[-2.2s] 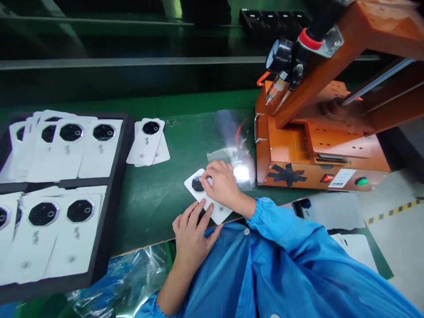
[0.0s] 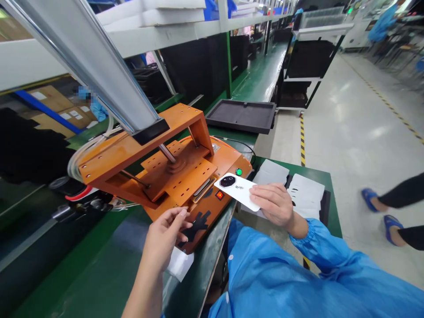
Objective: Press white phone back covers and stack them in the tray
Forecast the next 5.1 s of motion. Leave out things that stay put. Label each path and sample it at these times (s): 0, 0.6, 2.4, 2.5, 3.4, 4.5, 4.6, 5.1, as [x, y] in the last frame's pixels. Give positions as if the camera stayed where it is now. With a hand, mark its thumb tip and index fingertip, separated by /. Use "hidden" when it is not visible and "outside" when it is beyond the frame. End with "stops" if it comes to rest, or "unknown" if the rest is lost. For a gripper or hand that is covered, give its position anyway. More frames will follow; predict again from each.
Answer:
white phone back cover: [240, 191] [232, 182] [193, 182] [193, 182] hidden hidden hidden hidden
white phone back cover: [203, 188] [198, 181] hidden [259, 227] hidden hidden hidden hidden
stack of white phone back covers: [305, 197] [305, 197] [305, 197] [305, 197] [304, 202] [302, 212] stops
left hand: [187, 211]/[186, 211] [192, 179]/[191, 178] unknown
right hand: [260, 202]/[249, 201] [249, 195]/[239, 194] [264, 213]/[255, 205] [270, 233]/[263, 220] [307, 187]/[307, 181] [303, 231]/[303, 205] [304, 232]/[303, 205] [301, 219]/[299, 205]

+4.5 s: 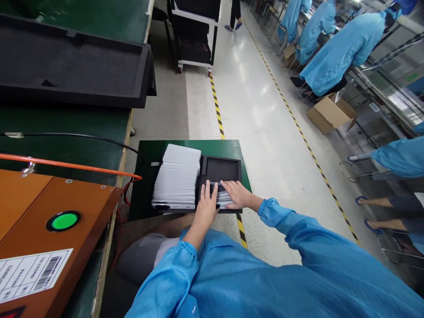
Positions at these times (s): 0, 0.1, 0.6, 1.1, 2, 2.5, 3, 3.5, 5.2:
stack of white phone back covers: [219, 194] [219, 195] [220, 192] [220, 172] [216, 176] [217, 177] [218, 160] [214, 158] [214, 169]
left hand: [216, 208]/[215, 185] [216, 207]/[217, 186] [214, 201]/[216, 182] [216, 179]/[220, 164] [215, 186]/[203, 171] [216, 191]/[210, 169] [213, 172]/[211, 155] [210, 167]/[204, 154] outside
right hand: [225, 209]/[221, 183] [226, 209]/[220, 183] [223, 196]/[219, 183] [226, 178]/[222, 167] [224, 184]/[219, 172] [224, 183]/[220, 172] [225, 165]/[221, 156] [222, 166]/[214, 149] [195, 179]/[185, 164]

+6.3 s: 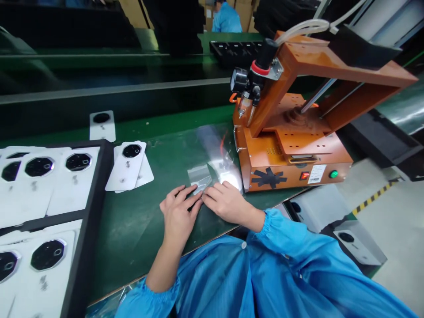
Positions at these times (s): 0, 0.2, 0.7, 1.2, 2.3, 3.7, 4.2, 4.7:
white phone back cover: [102, 125] [102, 125] [114, 118] [138, 105] [196, 207] [196, 207] [194, 208] [260, 191]
small clear film strip: [201, 188] [212, 207] [220, 211] [222, 209] [186, 196] hidden hidden hidden
left hand: [199, 199]/[201, 194] [199, 209]/[204, 192] [146, 96]/[136, 86] [144, 93]/[139, 86] [205, 233]/[196, 214] [204, 231]/[194, 214] [203, 235]/[198, 221] [256, 170]/[246, 159]
right hand: [205, 200]/[205, 198] [224, 221]/[222, 220] [233, 214]/[230, 213] [234, 214]/[232, 213] [188, 192]/[190, 196] [186, 191]/[191, 188] [218, 236]/[202, 223] [299, 217]/[285, 209]

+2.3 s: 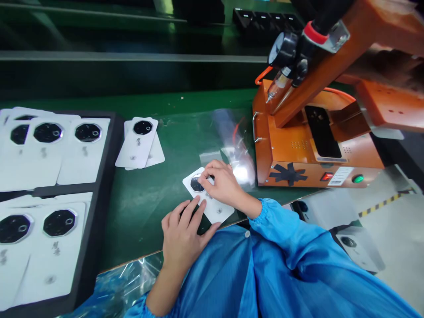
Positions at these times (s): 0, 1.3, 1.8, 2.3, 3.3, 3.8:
white phone back cover: [388, 133] [388, 133] [388, 133] [388, 133] [294, 233] [303, 219]
white phone back cover: [208, 195] [208, 195] [206, 196] [292, 189] [326, 144] [325, 145]
left hand: [214, 222]/[207, 202] [214, 220]/[206, 202] [213, 224]/[210, 209] [289, 166]/[273, 151] [285, 221]/[274, 234] [287, 216]/[288, 221]
right hand: [201, 179]/[202, 183] [200, 178]/[205, 175] [229, 228]/[215, 213] [321, 222]/[307, 211] [334, 156]/[321, 148] [335, 166]/[324, 151]

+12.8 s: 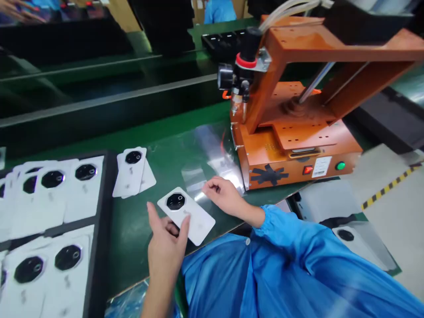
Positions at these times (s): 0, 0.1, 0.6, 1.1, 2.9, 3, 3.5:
white phone back cover: [311, 149] [311, 149] [311, 149] [311, 149] [311, 149] [311, 149] [313, 132]
white phone back cover: [186, 216] [189, 214] [189, 214] [189, 214] [264, 214] [302, 203] [340, 154]
small clear film strip: [196, 187] [194, 189] [175, 201] hidden hidden hidden hidden
left hand: [185, 219]/[148, 206] [183, 224]/[158, 211] [192, 232]/[180, 221] [191, 231]/[180, 221] [232, 179]/[239, 167] [257, 170]/[260, 160] [322, 119]/[316, 123]
right hand: [204, 191]/[204, 194] [201, 187]/[201, 191] [176, 198]/[179, 202] [179, 195]/[181, 199] [287, 233]/[275, 226] [334, 230]/[331, 219] [346, 177]/[336, 163]

